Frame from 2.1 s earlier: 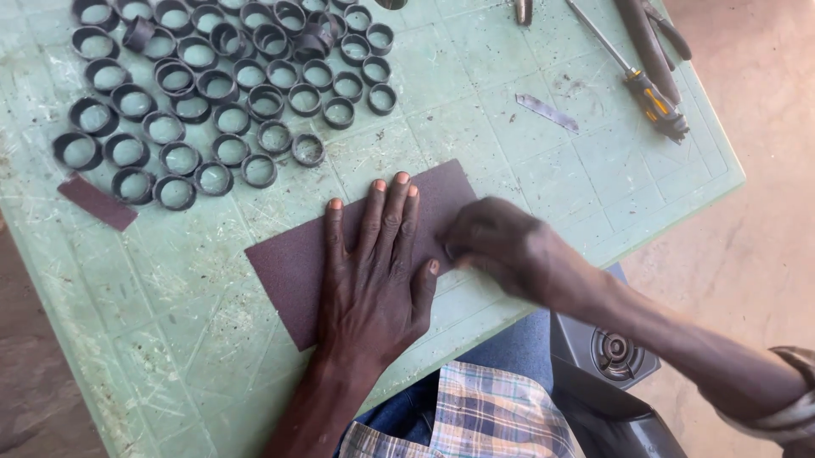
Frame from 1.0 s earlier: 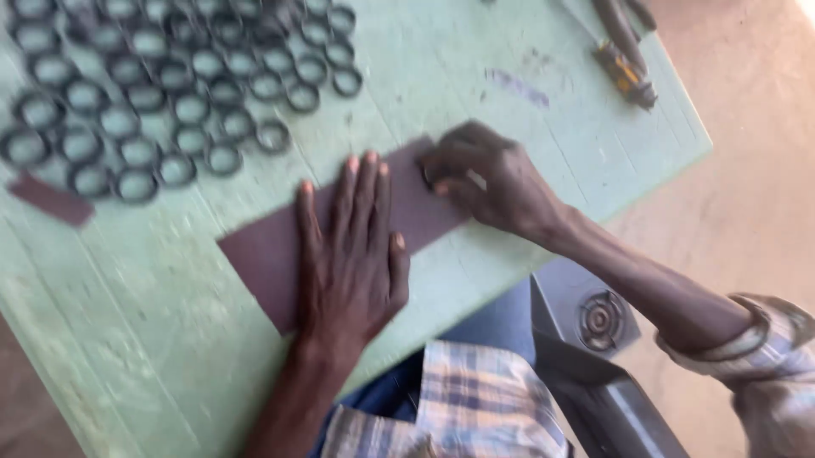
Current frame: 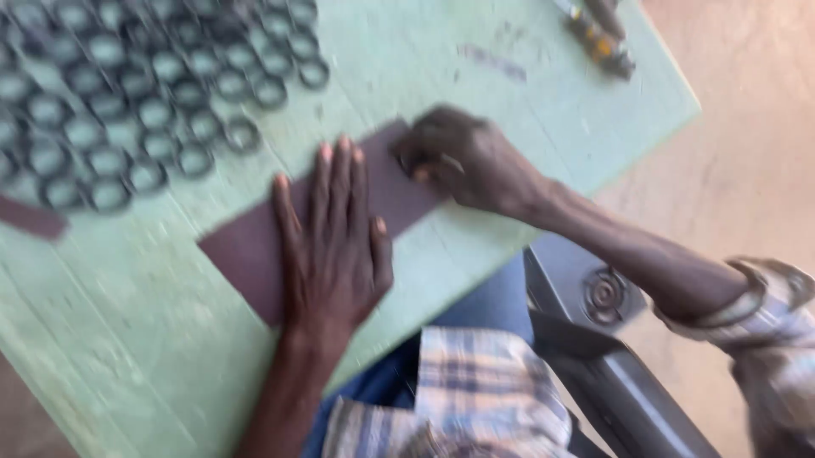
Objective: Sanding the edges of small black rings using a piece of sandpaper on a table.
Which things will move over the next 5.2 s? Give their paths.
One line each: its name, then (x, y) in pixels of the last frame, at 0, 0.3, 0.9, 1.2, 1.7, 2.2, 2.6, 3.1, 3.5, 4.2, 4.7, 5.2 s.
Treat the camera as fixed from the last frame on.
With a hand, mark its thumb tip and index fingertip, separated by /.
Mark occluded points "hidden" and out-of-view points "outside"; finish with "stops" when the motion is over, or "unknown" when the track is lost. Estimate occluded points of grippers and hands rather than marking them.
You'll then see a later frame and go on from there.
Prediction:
small black ring: (409, 159) (419, 170) (423, 167) (424, 166) (427, 164) (418, 172) (395, 210) (406, 137) (421, 99) (426, 167) (415, 148) (404, 130)
left hand: (376, 225)/(355, 154) (375, 217)/(354, 144) (382, 218)/(357, 145) (380, 220)/(354, 147) (375, 218)/(353, 146) (380, 217)/(358, 146) (380, 216)/(354, 142) (377, 219)/(350, 145) (378, 217)/(354, 145) (378, 217)/(357, 146) (380, 218)/(355, 145) (376, 211)/(350, 137)
right hand: (418, 197)/(405, 192) (434, 166)/(397, 103) (424, 206)/(395, 191) (423, 189)/(410, 147) (438, 176)/(423, 152) (424, 197)/(411, 164) (435, 196)/(402, 195) (424, 166)/(404, 173) (439, 118)/(412, 95) (448, 190)/(435, 146) (439, 172)/(413, 176) (438, 167)/(406, 168)

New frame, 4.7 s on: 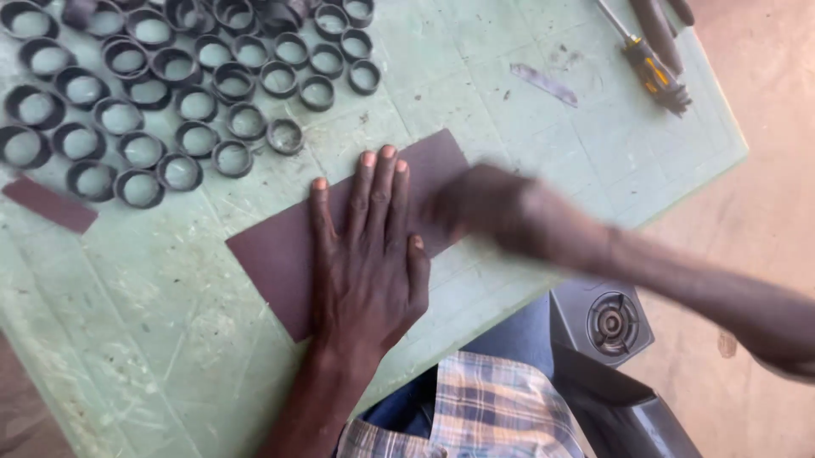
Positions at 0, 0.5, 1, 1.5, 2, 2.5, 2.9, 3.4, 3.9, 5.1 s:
small black ring: (452, 162) (443, 142) (484, 142) (465, 180) (432, 204) (445, 158) (451, 155) (461, 150) (471, 145) (449, 189)
right hand: (475, 188)/(448, 190) (472, 182)/(440, 181) (493, 142)/(490, 109) (479, 209)/(464, 159) (458, 193)/(446, 195) (448, 187)/(436, 179) (444, 190)/(431, 180) (451, 205)/(434, 191) (476, 158)/(481, 127) (472, 197)/(446, 187)

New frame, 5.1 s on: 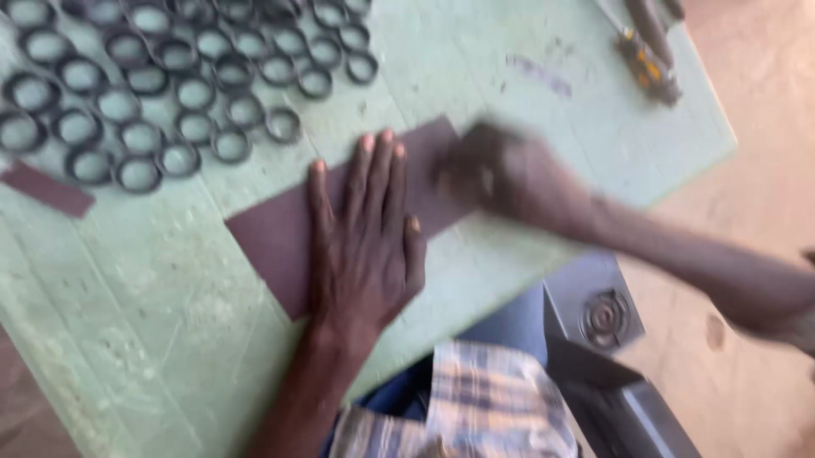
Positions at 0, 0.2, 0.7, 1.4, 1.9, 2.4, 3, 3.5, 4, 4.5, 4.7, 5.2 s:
small black ring: (443, 173) (440, 179) (446, 156) (432, 196) hidden hidden hidden hidden (507, 127) (533, 158) (547, 158) (556, 167)
left hand: (408, 209)/(391, 136) (409, 210)/(393, 135) (407, 206)/(391, 131) (408, 206)/(390, 131) (406, 209)/(387, 139) (397, 208)/(381, 139) (391, 214)/(368, 142) (390, 205)/(372, 129) (394, 198)/(403, 121) (538, 163)/(532, 144) (551, 186)/(543, 176) (556, 196)/(561, 185)
right hand: (465, 181)/(440, 171) (448, 181)/(438, 174) (464, 188)/(438, 140) (443, 195)/(437, 170) (445, 177)/(438, 166) (426, 180)/(424, 156) (430, 172)/(424, 156) (434, 164)/(431, 153) (552, 130)/(494, 107) (555, 154)/(520, 133) (571, 171)/(544, 147) (597, 176)/(531, 154)

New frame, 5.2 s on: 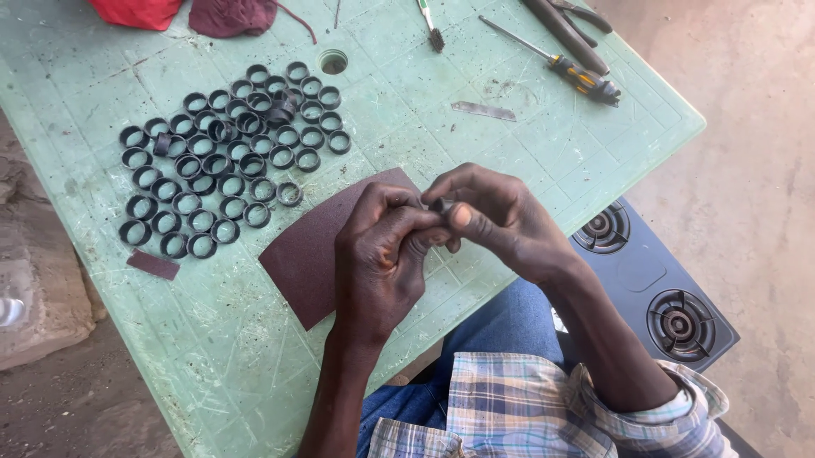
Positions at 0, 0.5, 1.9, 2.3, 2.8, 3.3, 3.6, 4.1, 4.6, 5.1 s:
small black ring: (441, 210) (435, 207) (462, 196) (457, 195) (460, 196) (447, 199) (441, 222) (446, 214) (401, 223) (357, 245)
flat metal utility blade: (484, 111) (484, 111) (484, 111) (484, 111) (484, 111) (484, 111) (484, 111) (484, 111) (484, 111) (475, 130)
left hand: (449, 228)/(449, 221) (444, 226)/(442, 217) (455, 197)/(450, 182) (397, 153)/(401, 165) (372, 155)/(377, 174) (445, 212)/(427, 184) (358, 167)/(382, 208) (321, 195)/(374, 175) (406, 237)/(388, 206) (365, 259)/(357, 219)
right hand: (456, 210)/(431, 205) (449, 204)/(429, 194) (474, 202)/(454, 168) (470, 197)/(454, 175) (475, 196)/(455, 174) (466, 210)/(444, 184) (456, 227)/(436, 201) (460, 222)/(442, 192) (468, 159)/(460, 160) (488, 129)/(492, 128)

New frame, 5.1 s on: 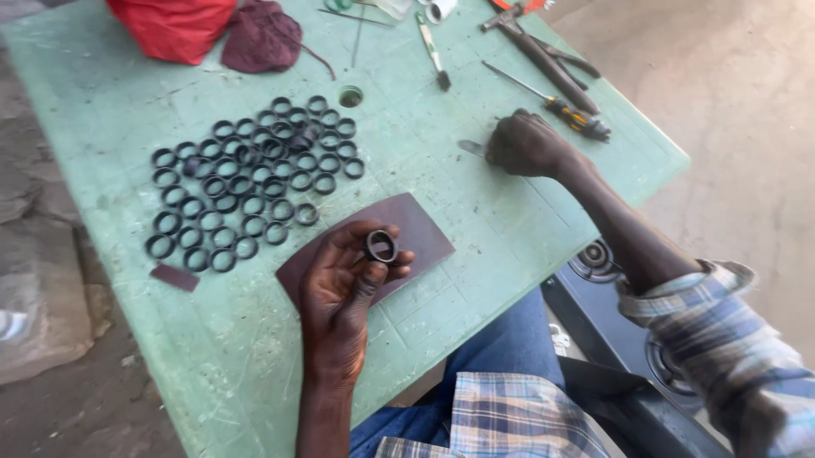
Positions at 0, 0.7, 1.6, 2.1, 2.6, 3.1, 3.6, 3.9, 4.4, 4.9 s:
small black ring: (381, 246) (416, 233) (416, 239) (419, 234) (409, 236) (409, 235) (408, 231) (406, 237) (409, 247) (413, 235)
flat metal utility blade: (485, 151) (456, 224) (436, 222) (453, 223) (436, 215) (451, 226) (444, 226) (424, 219) (426, 228) (447, 228)
left hand: (388, 258)/(381, 223) (423, 246)/(407, 218) (403, 240)/(416, 227) (425, 246)/(420, 219) (396, 234)/(416, 229) (417, 245)/(406, 217) (411, 235)/(410, 209) (386, 230)/(417, 230) (385, 232)/(423, 236) (416, 247)/(409, 216)
right hand: (497, 151)/(501, 150) (442, 237)/(448, 239) (431, 230)/(439, 231) (430, 238)/(441, 239) (426, 227)/(438, 225) (430, 234)/(440, 236) (433, 230)/(442, 233) (425, 229)/(434, 225) (428, 235)/(437, 233) (432, 237)/(446, 239)

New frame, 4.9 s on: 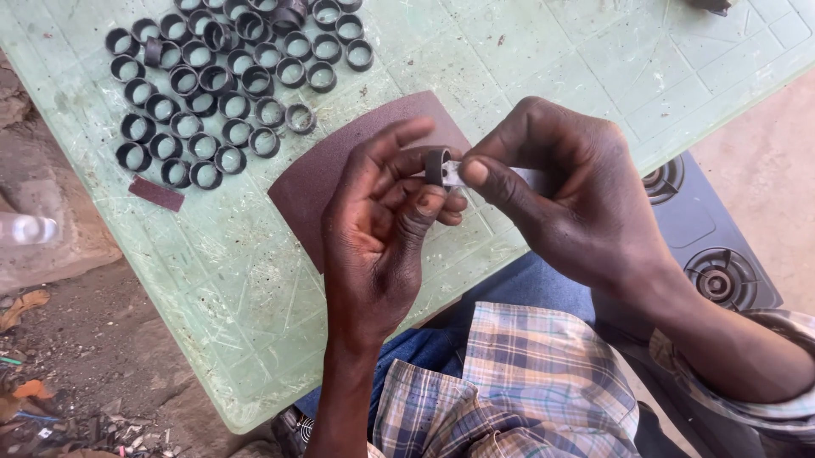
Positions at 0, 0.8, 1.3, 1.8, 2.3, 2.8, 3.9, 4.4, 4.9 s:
small black ring: (438, 170) (435, 174) (438, 180) (436, 180) (423, 157) (420, 170) (402, 166) (418, 168) (404, 199)
flat metal utility blade: (497, 177) (493, 174) (491, 189) (475, 163) (471, 123) hidden (495, 114) (460, 100) (555, 24)
left hand: (441, 191)/(434, 139) (442, 193)/(430, 142) (413, 174)/(444, 156) (404, 186)/(456, 179) (416, 185)/(423, 138) (423, 190)/(420, 142) (430, 199)/(414, 150) (437, 192)/(393, 122) (417, 212)/(396, 176)
right hand: (466, 173)/(483, 175) (468, 174)/(482, 174) (469, 177)/(481, 171) (474, 159)/(496, 157) (463, 167)/(487, 163) (453, 139)/(481, 147) (492, 123)/(517, 127) (468, 162)/(470, 158) (557, 27)/(556, 23)

